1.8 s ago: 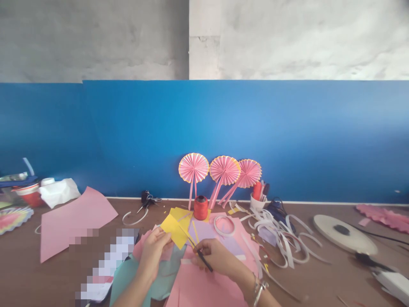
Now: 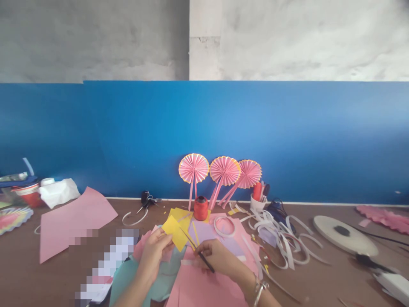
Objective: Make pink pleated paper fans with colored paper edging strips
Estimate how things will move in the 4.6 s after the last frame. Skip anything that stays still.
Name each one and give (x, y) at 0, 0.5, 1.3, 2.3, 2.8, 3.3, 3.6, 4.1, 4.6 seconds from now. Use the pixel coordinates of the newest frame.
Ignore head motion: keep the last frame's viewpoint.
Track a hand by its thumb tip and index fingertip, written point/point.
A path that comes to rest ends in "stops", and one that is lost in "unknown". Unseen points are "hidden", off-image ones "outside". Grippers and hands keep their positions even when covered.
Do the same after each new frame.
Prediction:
yellow paper piece: (175, 233) (181, 239) (182, 239) (171, 230) (173, 232) (174, 232) (174, 232) (174, 233) (178, 236)

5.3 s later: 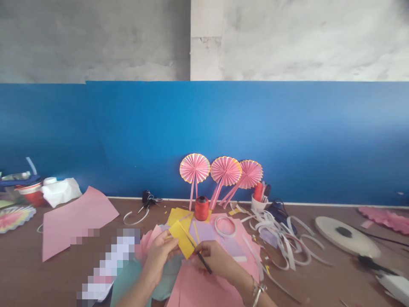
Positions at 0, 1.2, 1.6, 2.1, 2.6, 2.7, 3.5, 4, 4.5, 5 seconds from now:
yellow paper piece: (181, 239) (185, 245) (181, 240) (172, 231) (174, 234) (172, 232) (161, 241) stops
black-handled scissors: (198, 253) (198, 253) (202, 248) (198, 254) (197, 256) (200, 252) (241, 234) (235, 231) (242, 240) (242, 240)
pink paper sheet with taped edge: (207, 289) (207, 289) (207, 289) (207, 289) (207, 289) (207, 289) (207, 289) (207, 289) (194, 285) (197, 279)
white tape backing strip: (240, 258) (240, 258) (240, 258) (240, 258) (240, 258) (240, 258) (240, 258) (240, 258) (204, 253) (246, 270)
left hand: (181, 237)/(180, 231) (186, 242)/(185, 237) (181, 239)/(180, 231) (172, 232)/(170, 225) (174, 232)/(174, 228) (173, 232)/(173, 228) (182, 261)/(196, 260) (183, 246)/(189, 250) (189, 259)/(191, 249) (193, 254)/(193, 261)
right hand: (194, 266)/(191, 259) (198, 266)/(192, 257) (197, 256)/(195, 257) (192, 265)/(191, 259) (194, 267)/(192, 265) (198, 260)/(197, 254) (243, 235)/(241, 229) (240, 235)/(233, 233) (218, 261)/(215, 268) (206, 252)/(201, 259)

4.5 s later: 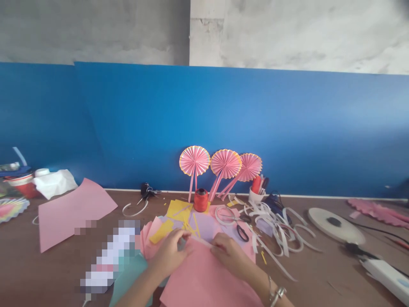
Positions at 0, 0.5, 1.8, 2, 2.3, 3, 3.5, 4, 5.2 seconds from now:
white tape backing strip: (204, 242) (245, 258) (237, 248) (238, 249) (238, 249) (238, 248) (238, 248) (238, 247) (231, 238)
left hand: (189, 248)/(191, 238) (193, 243)/(194, 249) (193, 245)/(197, 253) stops
right hand: (217, 249)/(214, 256) (205, 241)/(201, 248) (201, 244)/(196, 252) stops

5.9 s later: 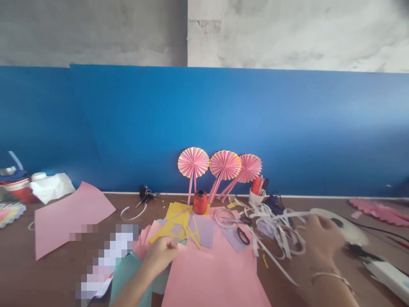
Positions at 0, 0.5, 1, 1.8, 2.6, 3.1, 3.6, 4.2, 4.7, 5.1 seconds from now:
pink paper sheet with taped edge: (215, 278) (210, 285) stops
long yellow paper strip: hidden hidden (184, 232) (211, 271) (204, 256) (202, 261) (201, 265) stops
left hand: (174, 251)/(172, 253) (176, 247)/(174, 249) (178, 240)/(182, 243) (198, 275)/(204, 275) (190, 253)/(195, 253) (185, 256)/(189, 253) (180, 263)/(189, 256) stops

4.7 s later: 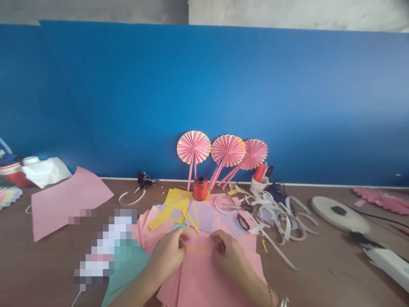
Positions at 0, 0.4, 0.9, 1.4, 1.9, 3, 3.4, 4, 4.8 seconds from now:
long yellow paper strip: hidden hidden hidden hidden hidden (193, 216) (215, 239) (225, 250) (224, 255)
left hand: (178, 247)/(187, 243) (178, 248)/(188, 243) (174, 249)/(186, 240) (220, 291)/(222, 282) (217, 284)/(216, 279) (204, 260)/(210, 260) (201, 237)/(204, 247) (205, 250)/(208, 257) (202, 249)/(206, 255)
right hand: (221, 254)/(210, 242) (222, 254)/(210, 241) (227, 252)/(216, 237) (223, 249)/(210, 239) (191, 231)/(188, 229) (207, 220)/(205, 225) (235, 237)/(231, 241) (248, 247)/(247, 255) (249, 252)/(250, 257)

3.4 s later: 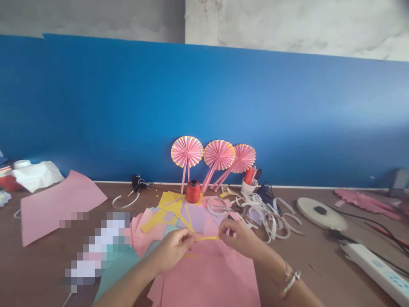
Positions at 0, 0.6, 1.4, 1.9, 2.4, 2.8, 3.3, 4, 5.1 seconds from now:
long yellow paper strip: (206, 239) (216, 250) (215, 254) (215, 253) (215, 253) (214, 253) (215, 254) (218, 254) (215, 250)
left hand: (192, 237)/(195, 246) (196, 250)/(199, 257) (193, 249)/(197, 255) (193, 250)/(197, 256) (194, 250)/(197, 256) (191, 251)/(195, 256) (193, 258)/(202, 255) (206, 284)/(212, 264) (194, 273)/(205, 262)
right hand: (224, 237)/(220, 240) (236, 246)/(235, 254) (238, 251)/(238, 256) (238, 251)/(239, 255) (239, 253)/(238, 255) (239, 256)/(236, 255) (240, 256)/(235, 255) (240, 254)/(233, 253) (260, 249)/(257, 251)

